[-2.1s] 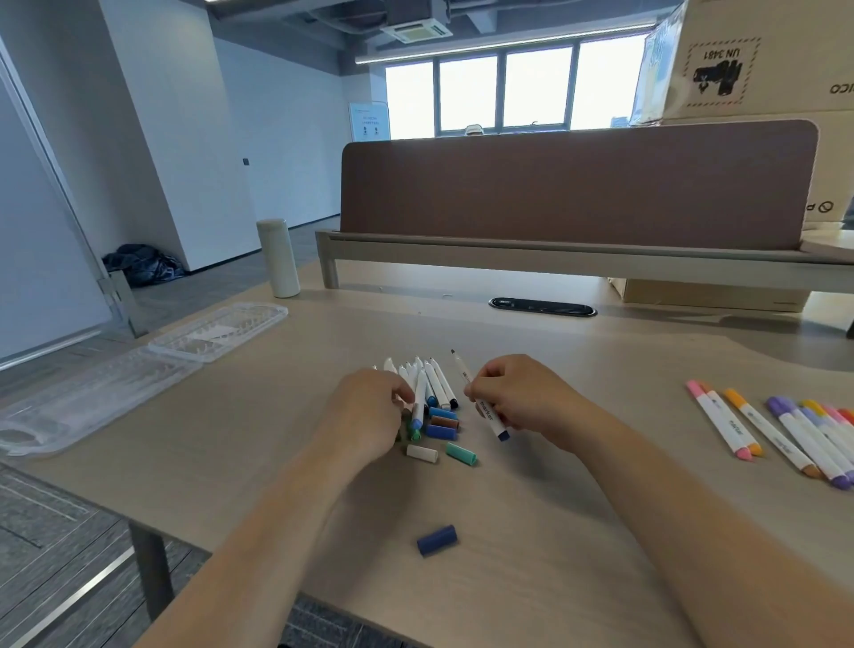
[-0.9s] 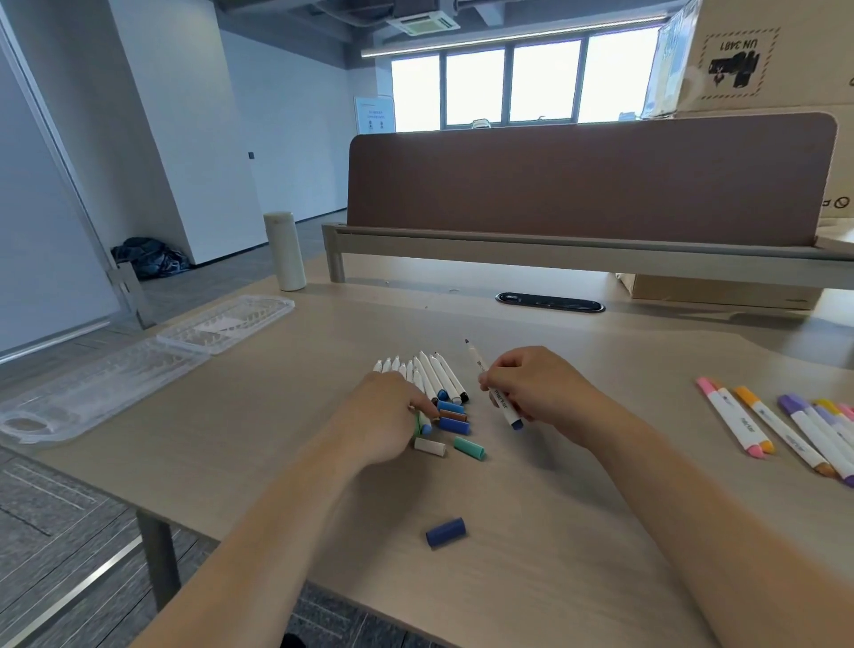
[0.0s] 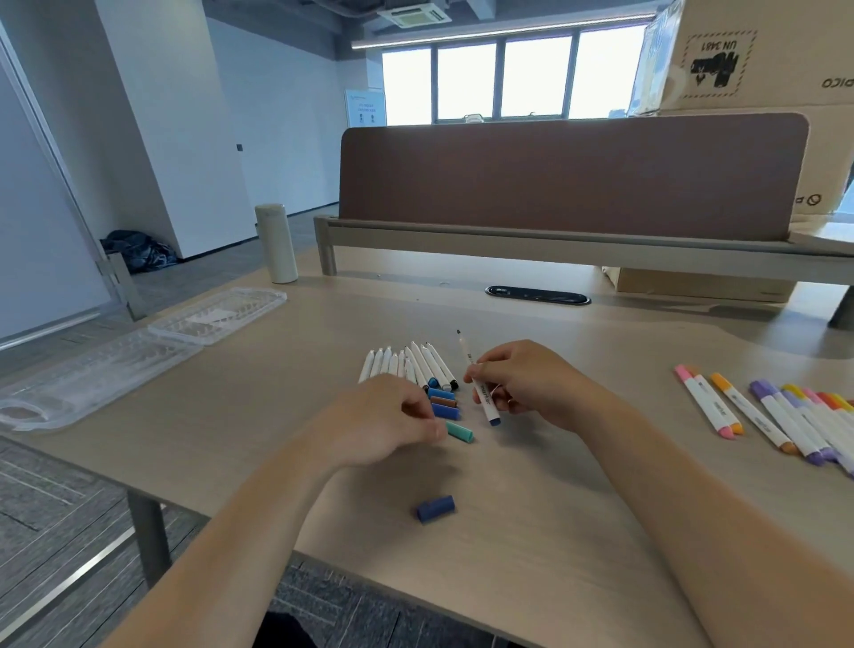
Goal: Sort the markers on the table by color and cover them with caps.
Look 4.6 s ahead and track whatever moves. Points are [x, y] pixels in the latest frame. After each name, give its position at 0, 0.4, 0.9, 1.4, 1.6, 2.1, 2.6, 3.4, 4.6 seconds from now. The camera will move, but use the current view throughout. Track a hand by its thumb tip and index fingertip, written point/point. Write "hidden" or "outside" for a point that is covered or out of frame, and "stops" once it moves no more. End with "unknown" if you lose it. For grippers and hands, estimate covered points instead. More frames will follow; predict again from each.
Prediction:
white marker with navy end: [478, 381] [473, 384] [473, 433] [481, 429] [477, 390] [488, 370] [498, 381] [515, 398] [515, 398]
navy cap: [435, 508] [446, 499] [411, 386] [428, 396] [426, 359] [476, 360] hidden hidden hidden
white marker with black end: [443, 366] [443, 366] [443, 366] [443, 366] [443, 366] [443, 366] [438, 357] [446, 362] [449, 396]
black cap: hidden [383, 408] [383, 408] [383, 408] [383, 408] [383, 408] [383, 408] [388, 397] [405, 371]
left hand: [449, 424]/[437, 431] [457, 519]/[439, 499] [399, 396]/[409, 389] [415, 393]/[432, 397] [415, 358]/[431, 349] [396, 340]/[413, 339] [387, 349]/[395, 351] [372, 398]/[366, 404] [391, 358]/[403, 364]
right hand: [469, 367]/[465, 381] [460, 365]/[460, 377] [460, 421]/[459, 434] [451, 416]/[459, 433] [452, 373]/[465, 401] [495, 356]/[503, 367] [457, 369]/[457, 368] [438, 356]/[447, 365] [426, 384]/[431, 397]

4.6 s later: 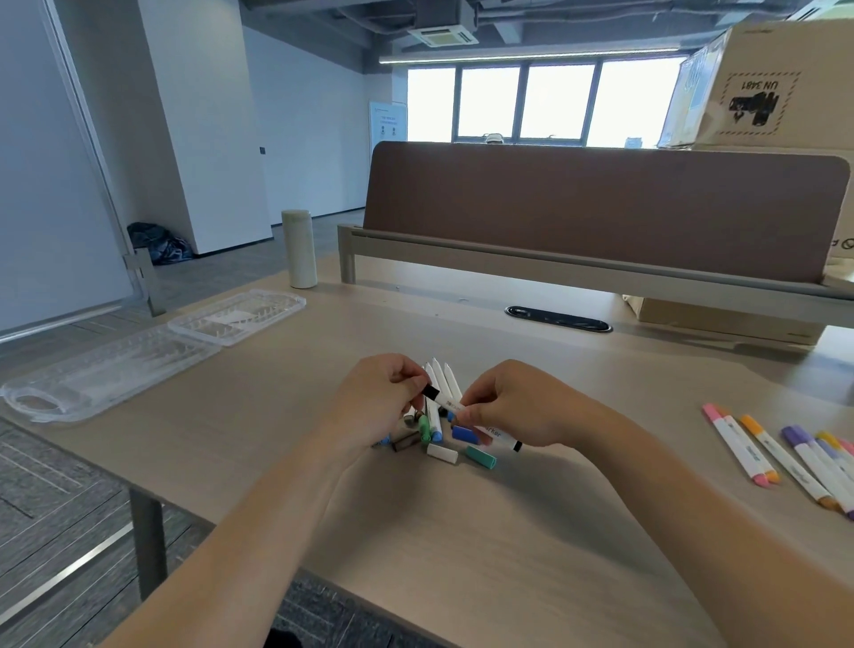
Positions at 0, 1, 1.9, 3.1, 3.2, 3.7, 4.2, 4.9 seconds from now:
white marker with black end: [478, 422] hidden [531, 429] stops
black cap: [431, 391] hidden hidden hidden hidden [490, 382] hidden hidden
white marker with beige end: [451, 382] [454, 379] [464, 397] [493, 401] [495, 401] [495, 403] [516, 432] [516, 432]
beige cap: [442, 453] [452, 456] [417, 377] [447, 373] [449, 373] [480, 381] hidden hidden
white marker with blue end: [442, 383] [442, 383] [442, 383] [442, 383] [442, 383] [442, 383] [441, 379] [483, 377]
left hand: [417, 377]/[429, 384] [463, 452]/[455, 442] [413, 386]/[420, 378] [441, 362]/[458, 369] [441, 360]/[458, 362] [413, 364]/[423, 364] [414, 360]/[425, 365] [454, 393]/[467, 393]
right hand: [453, 406]/[455, 420] [463, 384]/[466, 391] [455, 402]/[456, 400] [481, 393]/[474, 399] [479, 391]/[474, 397] [500, 404]/[502, 399] [459, 382]/[459, 384] [478, 385]/[485, 391]

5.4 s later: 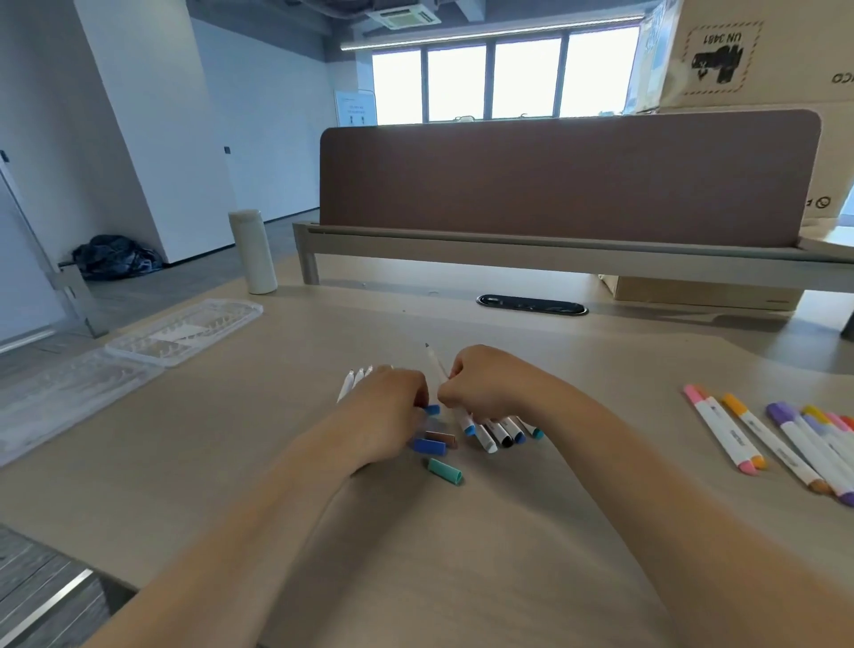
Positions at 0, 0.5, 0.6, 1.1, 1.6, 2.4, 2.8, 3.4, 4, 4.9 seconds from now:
white marker with blue end: [450, 389] [426, 417] [424, 419] [423, 419] [430, 401] [479, 437] stops
blue cap: [431, 409] [384, 370] [384, 366] [388, 370] [388, 366] hidden hidden hidden hidden hidden
white marker with light blue end: [391, 421] [391, 421] [391, 421] [391, 421] [391, 421] [391, 421] [389, 422] [392, 423] [381, 385] [393, 414]
light blue cap: [333, 453] [333, 453] [333, 453] [333, 453] [333, 453] [333, 453] [333, 453] [337, 445] [326, 422] [324, 377]
left hand: [423, 402]/[427, 398] [378, 360]/[382, 356] [375, 359]/[378, 355] [379, 357]/[384, 356] [378, 350]/[383, 344] [357, 364]/[376, 368] [310, 389]/[321, 394] [345, 453]/[342, 433] [345, 432]/[340, 418] [320, 379]/[325, 377]
right hand: [445, 395]/[454, 401] [423, 409]/[424, 414] [420, 418]/[423, 421] [418, 413]/[420, 419] [410, 389]/[417, 393] [413, 395]/[420, 401] [391, 418]/[398, 418] [384, 418]/[400, 428] [387, 398]/[407, 412] [375, 411]/[380, 409]

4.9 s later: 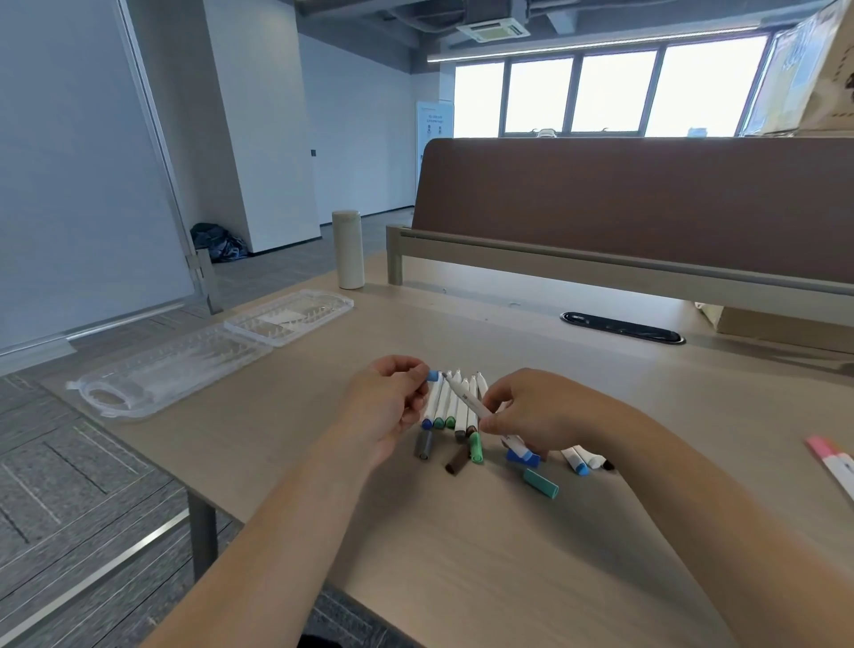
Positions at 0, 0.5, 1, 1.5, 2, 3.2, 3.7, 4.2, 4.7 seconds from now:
white marker with light blue end: [490, 420] [487, 418] [546, 425] [546, 437] [560, 452] stops
light blue cap: [432, 375] [443, 382] [508, 376] [517, 398] hidden hidden hidden hidden hidden
white marker with dark brown end: [472, 404] [472, 404] [472, 404] [472, 404] [488, 403] [513, 423] [522, 428] [534, 420] [540, 431]
dark brown cap: [458, 460] [458, 460] [458, 460] [458, 460] [458, 460] [456, 386] [470, 398] [479, 390] [507, 398]
left hand: [423, 376]/[428, 375] [429, 368]/[431, 373] [475, 388]/[488, 364] [458, 385]/[477, 383] [431, 376]/[448, 379] [441, 393]/[449, 392] [451, 392]/[464, 390] [462, 385]/[480, 384] [480, 381]/[494, 383]
right hand: [476, 414]/[476, 413] [469, 409]/[470, 417] [524, 410]/[536, 409] [541, 416]/[543, 418] [499, 407]/[501, 403] [507, 430]/[502, 419] [500, 424]/[499, 424] [503, 406]/[504, 412] [524, 421]/[537, 420]

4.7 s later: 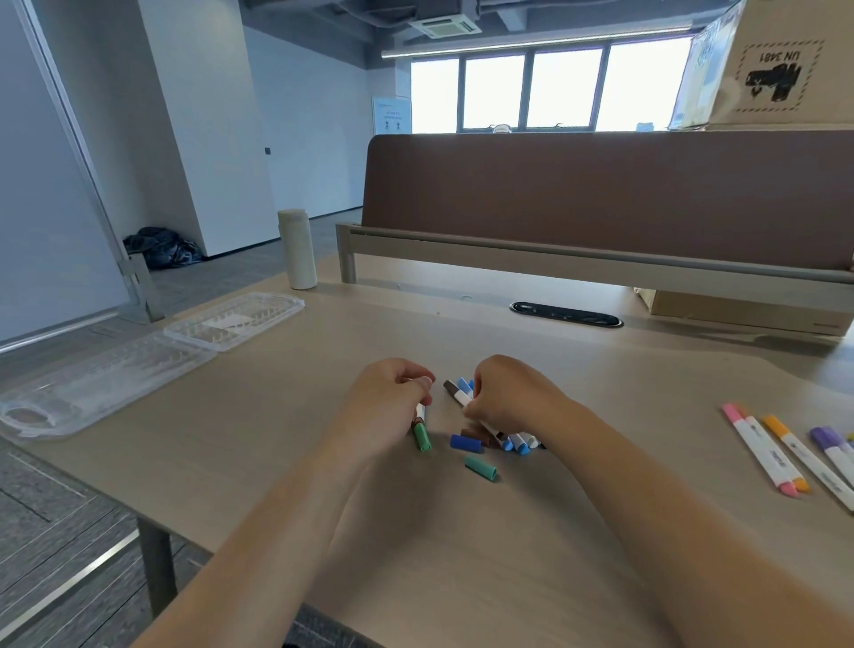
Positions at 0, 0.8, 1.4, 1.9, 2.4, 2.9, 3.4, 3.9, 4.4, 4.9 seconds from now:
white marker with reddish brown end: [419, 397] [419, 397] [436, 378] [492, 376] [482, 382] [473, 410] [464, 404] [473, 417] [478, 437] [478, 437]
reddish brown cap: [474, 434] [474, 434] [474, 434] [462, 422] [450, 411] [420, 377] [415, 374] [443, 384] hidden hidden
left hand: [421, 373]/[435, 374] [387, 370]/[403, 376] [392, 379]/[400, 385] [476, 438]/[480, 439] [449, 404]/[450, 405] [411, 375]/[419, 373] [405, 362]/[423, 369] [378, 364]/[394, 365] [370, 405]/[365, 406] [379, 433]/[358, 435]
right hand: [469, 409]/[481, 407] [427, 386]/[436, 397] [438, 385]/[444, 396] [484, 387]/[497, 403] [474, 391]/[488, 405] [463, 414]/[461, 406] [443, 391]/[445, 406] [468, 403]/[475, 407] [418, 392]/[425, 401] [409, 400]/[409, 402]

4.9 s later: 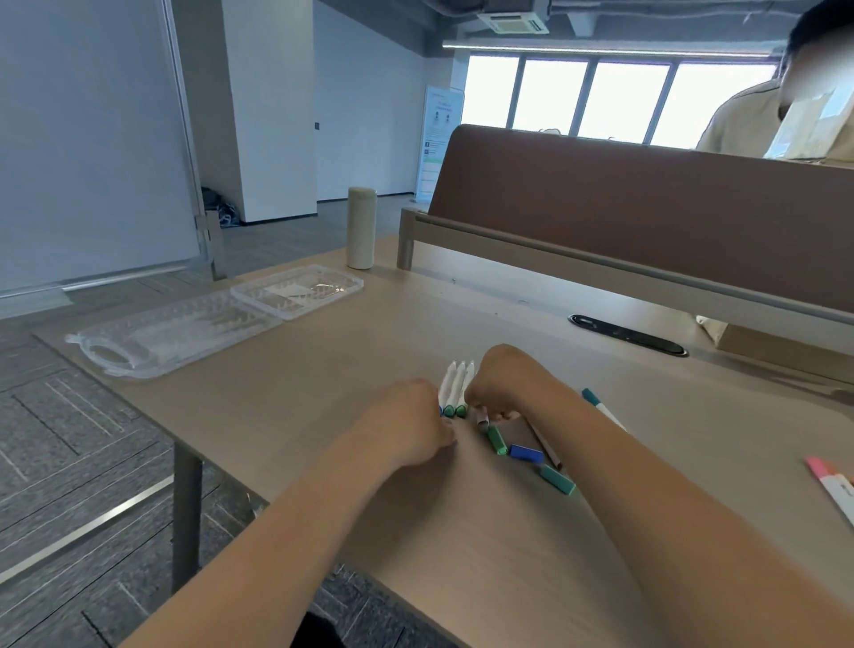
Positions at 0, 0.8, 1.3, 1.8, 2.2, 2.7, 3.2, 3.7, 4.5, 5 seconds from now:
white marker with gray end: [478, 402] [519, 414] [527, 415] [528, 404] [533, 420] [538, 430] [538, 430] [538, 430] hidden hidden
gray cap: [447, 425] [453, 375] [469, 386] [481, 370] [501, 380] [506, 388] hidden hidden hidden hidden
white marker with light green end: [466, 389] [466, 389] [466, 389] [466, 389] [466, 389] [466, 389] [469, 390] [503, 383] [519, 400] [507, 435]
light green cap: [495, 440] [495, 440] [495, 440] [495, 440] [495, 440] [495, 440] [495, 440] [495, 440] [475, 428] [454, 374]
left hand: [451, 427]/[428, 425] [440, 378]/[456, 375] [454, 380]/[468, 383] [451, 362]/[465, 349] [466, 378]/[484, 383] [457, 381]/[474, 388] [425, 367]/[440, 373] [487, 421]/[480, 416] [479, 395]/[472, 421] [440, 367]/[450, 380]
right hand: [481, 399]/[485, 401] [511, 416]/[508, 417] [500, 403]/[504, 419] [502, 393]/[511, 407] [515, 413]/[528, 412] [522, 404]/[525, 404] [481, 398]/[485, 397] [508, 389]/[516, 402] [521, 405]/[524, 416] [508, 440]/[510, 438]

